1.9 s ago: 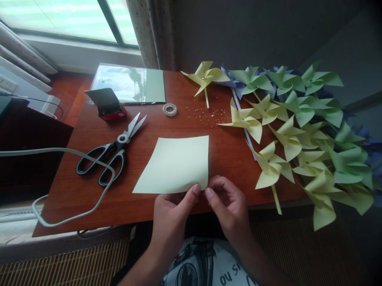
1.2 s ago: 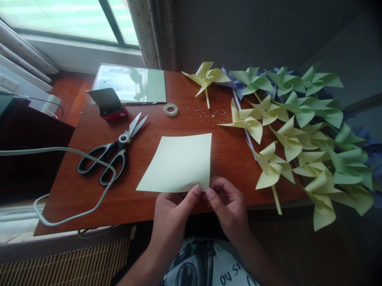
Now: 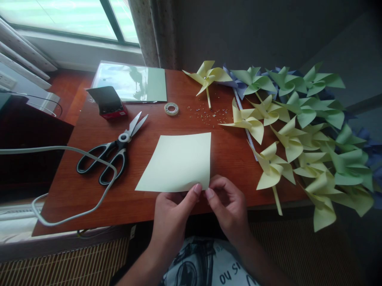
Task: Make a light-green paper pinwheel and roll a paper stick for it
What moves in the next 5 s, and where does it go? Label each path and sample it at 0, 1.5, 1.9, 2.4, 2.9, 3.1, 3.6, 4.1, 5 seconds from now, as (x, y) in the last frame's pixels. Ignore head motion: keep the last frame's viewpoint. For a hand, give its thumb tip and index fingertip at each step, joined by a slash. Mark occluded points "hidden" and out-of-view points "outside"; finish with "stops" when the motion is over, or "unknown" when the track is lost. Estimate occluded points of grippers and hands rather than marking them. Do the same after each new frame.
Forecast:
left hand: (200, 186)/(198, 188) (202, 186)/(200, 188) (202, 186)/(200, 187) (201, 187)/(198, 188) (203, 187)/(201, 193) (203, 188)/(203, 193) (197, 183)/(197, 190) stops

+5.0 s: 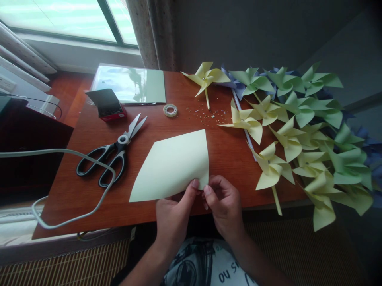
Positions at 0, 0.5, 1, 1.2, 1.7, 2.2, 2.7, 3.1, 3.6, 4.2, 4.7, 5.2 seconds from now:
light-green square paper sheet: (175, 165) (174, 166) (173, 165) (173, 166) (175, 166) (176, 165) (175, 165) (175, 166) (167, 153) (168, 151) (163, 152) (165, 152)
left hand: (195, 182)/(194, 185) (193, 182)/(192, 182) (193, 181)/(191, 180) (193, 182)/(193, 184) (195, 183)/(192, 178) (196, 183)/(192, 177) (196, 183)/(192, 180) (189, 180)/(181, 169) (183, 173)/(180, 163) (199, 179)/(197, 178) (196, 177)/(196, 176) (197, 177)/(193, 168)
right hand: (203, 185)/(204, 192) (203, 184)/(205, 192) (203, 188)/(204, 194) (208, 185)/(205, 189) (202, 185)/(202, 191) (202, 186)/(202, 189) (203, 184)/(204, 192) (202, 186)/(203, 192) (199, 186)/(199, 190) (201, 182)/(204, 190) (202, 182)/(200, 186) (200, 182)/(202, 188)

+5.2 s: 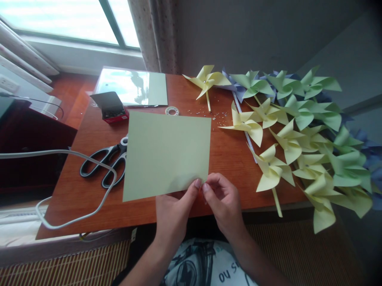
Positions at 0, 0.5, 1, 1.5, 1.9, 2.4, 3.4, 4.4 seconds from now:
light-green square paper sheet: (168, 154) (168, 153) (169, 154) (169, 154) (171, 155) (177, 165) (177, 160) (178, 162)
left hand: (199, 179)/(195, 169) (198, 180)/(193, 169) (198, 181)/(192, 168) (199, 183)/(196, 175) (201, 184)/(197, 175) (199, 185)/(196, 176) (199, 183)/(199, 178) (203, 186)/(200, 181)

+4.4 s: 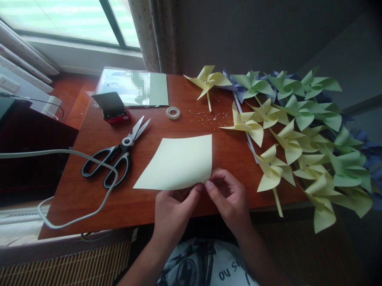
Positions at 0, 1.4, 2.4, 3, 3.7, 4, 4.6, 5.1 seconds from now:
light-green square paper sheet: (180, 162) (192, 157) (189, 156) (182, 155) (191, 155) (195, 157) (202, 157) (191, 157)
left hand: (205, 186)/(202, 181) (203, 185)/(203, 185) (198, 184)/(197, 188) (197, 183)/(194, 190) (192, 182)/(190, 184) (197, 184)/(195, 187) (198, 183)/(198, 189) (194, 184)/(194, 189)
right hand: (206, 182)/(207, 185) (204, 186)/(205, 188) (204, 186)/(196, 185) (204, 182)/(198, 185) (196, 183)/(196, 185) (197, 183)/(196, 187) (199, 184)/(199, 188) (198, 185)/(201, 192)

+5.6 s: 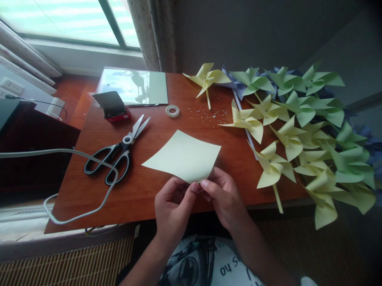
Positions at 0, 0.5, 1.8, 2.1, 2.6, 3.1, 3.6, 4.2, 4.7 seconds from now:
light-green square paper sheet: (184, 156) (185, 154) (176, 156) (173, 155) (189, 153) (189, 153) (187, 156) stops
left hand: (199, 184)/(197, 188) (192, 181)/(190, 186) (192, 183)/(189, 189) (189, 181)/(187, 188) (187, 180)/(185, 186) (191, 179)/(190, 184) (192, 181)/(193, 181) (191, 182)/(191, 185) (188, 180)/(187, 186)
right hand: (200, 180)/(198, 180) (195, 180)/(196, 182) (199, 179)/(194, 182) (198, 181)/(194, 183) (192, 178)/(194, 184) (193, 177)/(192, 182) (194, 180)/(192, 183) (194, 181)/(192, 184) (195, 184)/(199, 187)

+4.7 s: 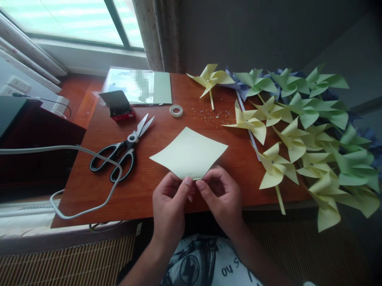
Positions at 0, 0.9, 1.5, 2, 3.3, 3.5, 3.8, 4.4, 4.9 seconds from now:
light-green square paper sheet: (189, 154) (181, 151) (183, 153) (190, 154) (192, 157) (192, 156) (195, 156) (193, 157) (199, 155)
left hand: (192, 178)/(190, 184) (191, 178)/(188, 186) (190, 178)/(188, 186) (192, 180)/(190, 188) (194, 180)/(193, 184) (194, 178)/(193, 183) (192, 178)/(192, 184) (198, 178)/(196, 178) (196, 176)/(197, 180)
right hand: (198, 182)/(203, 186) (197, 176)/(194, 182) (195, 180)/(195, 182) (194, 178)/(195, 183) (199, 175)/(199, 184) (199, 177)/(198, 182) (199, 177)/(196, 180) (200, 174)/(197, 175) (202, 177)/(201, 176)

